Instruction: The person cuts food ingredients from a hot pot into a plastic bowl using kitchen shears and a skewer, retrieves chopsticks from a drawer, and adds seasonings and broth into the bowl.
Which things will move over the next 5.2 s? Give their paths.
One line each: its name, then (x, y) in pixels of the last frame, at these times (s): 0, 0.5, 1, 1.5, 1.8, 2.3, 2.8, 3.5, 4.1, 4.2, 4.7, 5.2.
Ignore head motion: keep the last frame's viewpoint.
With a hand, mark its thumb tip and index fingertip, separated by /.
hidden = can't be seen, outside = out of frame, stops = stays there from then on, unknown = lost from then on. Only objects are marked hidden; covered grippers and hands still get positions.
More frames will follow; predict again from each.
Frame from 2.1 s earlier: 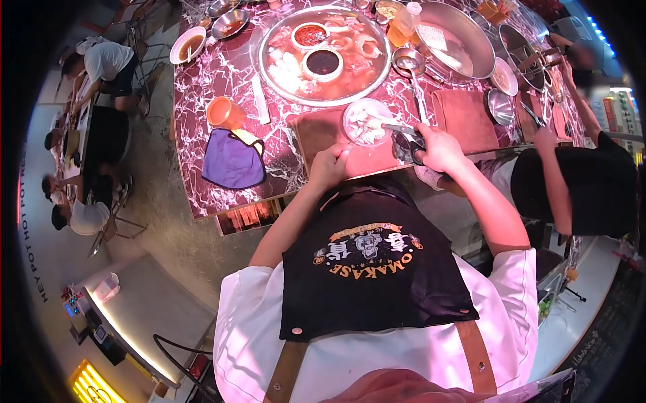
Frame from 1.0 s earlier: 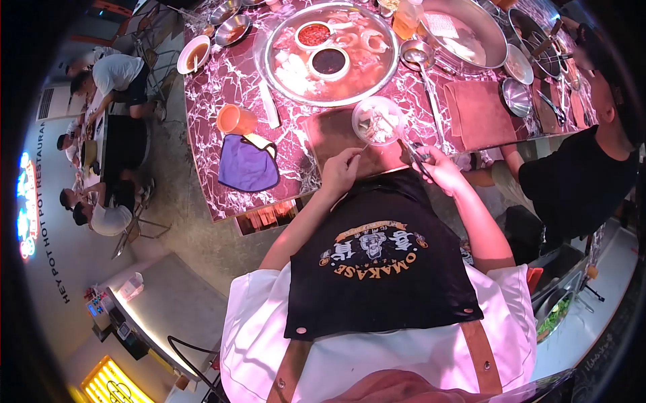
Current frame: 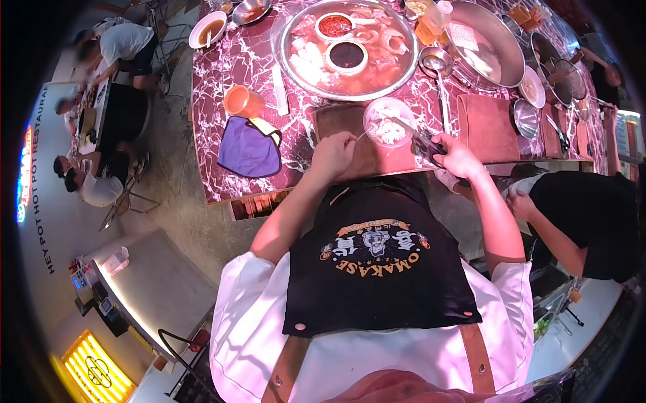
black-handled kitchen shears: (421, 138) (427, 131) (429, 137) (420, 143) (438, 150) (431, 149) (443, 149) (433, 131) (422, 105) (425, 116) stops
thin metal skewer: (362, 135) (362, 128) (365, 127) (372, 140) (370, 140) (377, 137) (371, 134) (346, 120) (347, 128) stops
left hand: (353, 142)/(352, 139) (355, 131)/(354, 132) (358, 130)/(358, 128) (367, 145)/(369, 141) (364, 145)/(366, 142) (363, 156)/(365, 146) (360, 145)/(359, 142) (341, 137)/(339, 130) (260, 208)/(257, 205) (265, 200)/(263, 201) (266, 203)/(264, 200) (273, 244)/(277, 246)
right hand: (433, 159)/(434, 143) (446, 152)/(441, 132) (446, 165)/(447, 139) (437, 169)/(435, 148) (451, 182)/(456, 156) (446, 176)/(447, 150) (463, 176)/(458, 150) (456, 153)/(446, 129) (424, 131)/(427, 111) (432, 134)/(434, 114) (437, 137)/(440, 123) (369, 181)/(365, 178)

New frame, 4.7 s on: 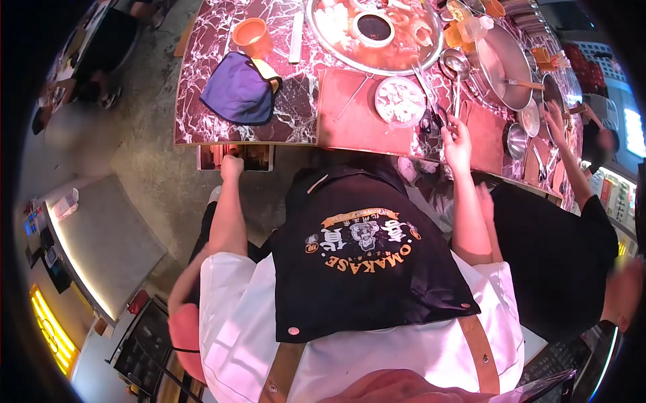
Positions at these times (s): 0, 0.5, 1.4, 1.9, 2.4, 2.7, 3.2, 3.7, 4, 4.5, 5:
bunch of wooden chopsticks with green labels: hidden (237, 179) (324, 201) (302, 181) (274, 181) (319, 172) (291, 179) (326, 181) (316, 187) (279, 194) (314, 185)
left hand: (239, 157)/(237, 153) (240, 202)/(244, 205) (262, 151)/(262, 157) (256, 182)/(261, 188) (257, 230)/(254, 228) (262, 174)/(256, 178) (238, 236)/(236, 240) (271, 171)/(260, 166) (274, 173)/(261, 174) (260, 228)/(261, 227) (246, 183)/(248, 187)
right hand: (443, 130)/(449, 119) (372, 153)/(367, 149) (314, 190)/(310, 200) (291, 183)/(291, 190) (257, 182)/(259, 189) (307, 166)/(307, 168) (277, 187)/(278, 181) (318, 171)/(317, 181) (310, 177)/(308, 184) (264, 192)/(266, 192) (304, 174)/(304, 171)

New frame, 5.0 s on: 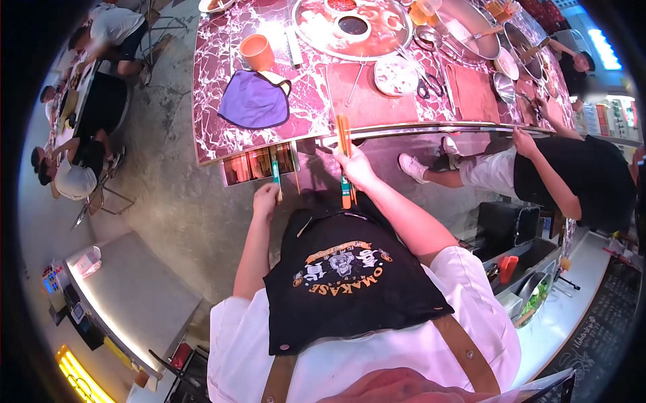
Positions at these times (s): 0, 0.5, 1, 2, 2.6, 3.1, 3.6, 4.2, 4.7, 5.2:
bunch of wooden chopsticks with green labels: (345, 161) (330, 157) (377, 158) (341, 148) (372, 162) (369, 161) (289, 161) outside (253, 24) (252, 22)
left hand: (277, 185)/(280, 188) (300, 180)/(304, 185) (284, 159)/(284, 161) (294, 178)/(294, 177) (279, 159)/(280, 163) (280, 171)/(282, 175) (282, 218)/(283, 222) (275, 190)/(288, 191) (289, 158)/(286, 160) (377, 89)/(373, 94)
right hand: (334, 152)/(333, 151) (316, 145)/(316, 146) (367, 146)/(370, 149) (332, 134)/(331, 138) (367, 148)/(367, 148) (362, 149)/(364, 149) (275, 148)/(277, 151) outside (247, 27)/(245, 26) outside

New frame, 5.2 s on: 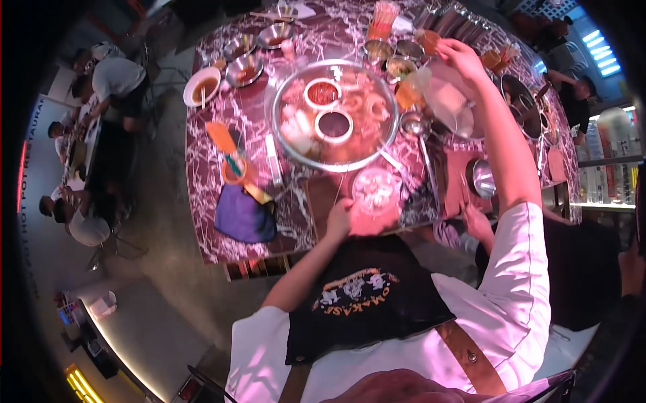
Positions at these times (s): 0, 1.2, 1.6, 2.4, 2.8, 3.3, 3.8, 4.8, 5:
clear plastic bowl: (376, 190) (375, 61) (372, 56) (371, 62) (374, 65) (373, 71) (359, 151) (364, 191) (364, 191)
metal tongs: hidden (418, 53) (406, 48) (394, 43) (414, 60) (401, 58) (412, 66) stops
squeeze bottle of amber sauce: (413, 92) (413, 92) (413, 92) (413, 92) (413, 92) (413, 92) (413, 92) (396, 189) (410, 194)
left hand: (357, 204)/(354, 207) (356, 74)/(357, 78) (356, 67)/(357, 72) (358, 70)/(359, 74) (360, 72)/(362, 78) (361, 78)/(362, 85) (348, 166)/(350, 169) (275, 247)/(278, 248) (282, 251)/(285, 252)
right hand: (437, 47)/(435, 46) (426, 53)/(428, 53) (423, 43)/(419, 41) (406, 38)/(404, 39) (427, 56)/(428, 55) (421, 54)/(418, 51) (432, 91)/(438, 77) (407, 201)/(406, 181) (421, 206)/(421, 185)

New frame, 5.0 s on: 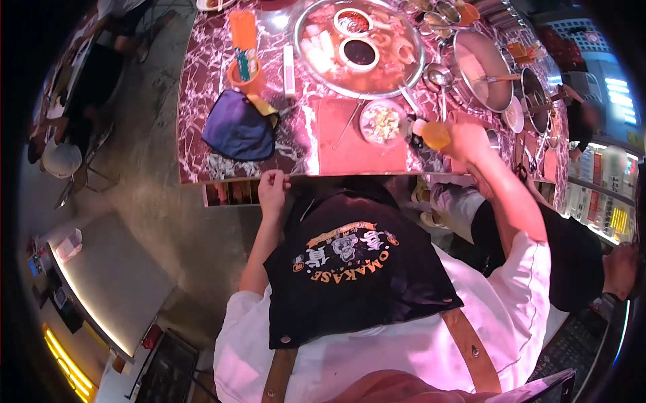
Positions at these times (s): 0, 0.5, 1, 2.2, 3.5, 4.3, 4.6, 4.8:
clear plastic bowl: (383, 122) (383, 122) (383, 124) (338, 38) (339, 39) (350, 27) (350, 30) (349, 41)
squeeze bottle of amber sauce: (435, 134) (459, 42) (457, 31) stops
small sauce ladle: (380, 24) (380, 24) (378, 24) (386, 5) (377, 22) (381, 12) (384, 7) (376, 10)
left hand: (280, 172)/(282, 173) (342, 134)/(343, 134) (365, 130)/(360, 135) (327, 46)/(325, 52) (327, 47)/(326, 53) (338, 36)/(338, 41) (337, 37)/(337, 43) (339, 48)/(339, 53)
right hand: (446, 147)/(449, 127) (449, 44)/(460, 49) (361, 25)/(364, 28) (393, 4)/(388, 5) (382, 15)/(379, 18) (408, 16)/(402, 13) (407, 16)/(401, 11) (386, 12)/(383, 8)

